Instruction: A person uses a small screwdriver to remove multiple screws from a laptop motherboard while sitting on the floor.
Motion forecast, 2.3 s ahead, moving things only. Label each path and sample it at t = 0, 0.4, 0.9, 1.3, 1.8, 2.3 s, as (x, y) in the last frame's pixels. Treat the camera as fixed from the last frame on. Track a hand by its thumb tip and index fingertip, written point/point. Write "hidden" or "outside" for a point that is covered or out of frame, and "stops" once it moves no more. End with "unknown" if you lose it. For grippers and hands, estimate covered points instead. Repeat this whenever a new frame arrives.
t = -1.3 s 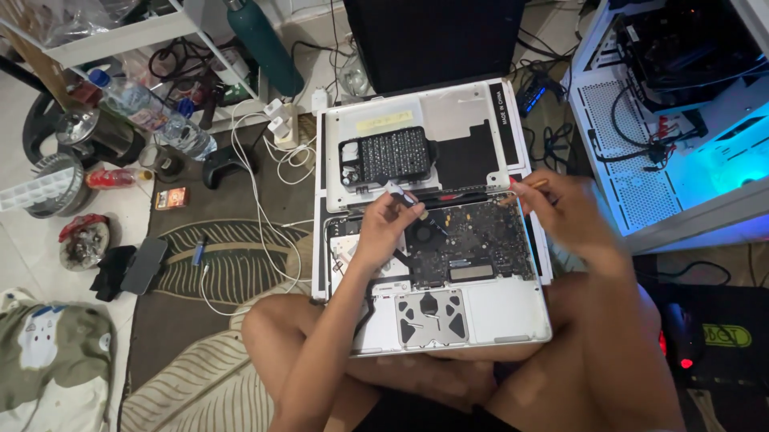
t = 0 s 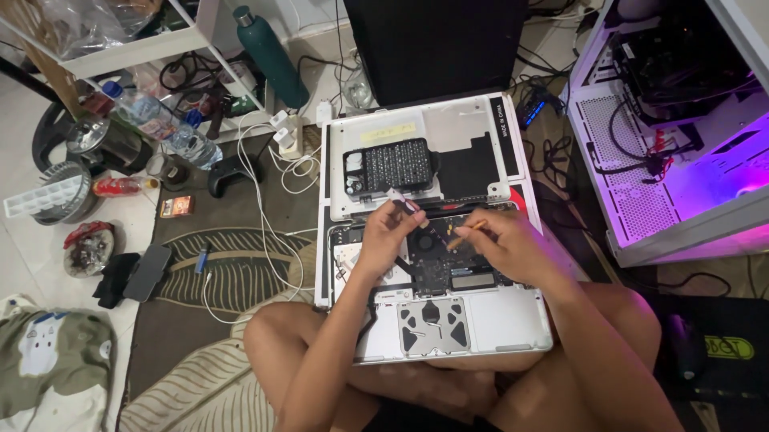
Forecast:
orange plastic pry tool: (465, 235) (464, 233) (487, 232) (520, 217) (530, 236) (533, 231)
right hand: (461, 234)/(463, 241) (465, 235)/(465, 245) (480, 225)/(489, 240) (518, 211)/(521, 225) (518, 218)/(530, 239) (527, 207)/(537, 232)

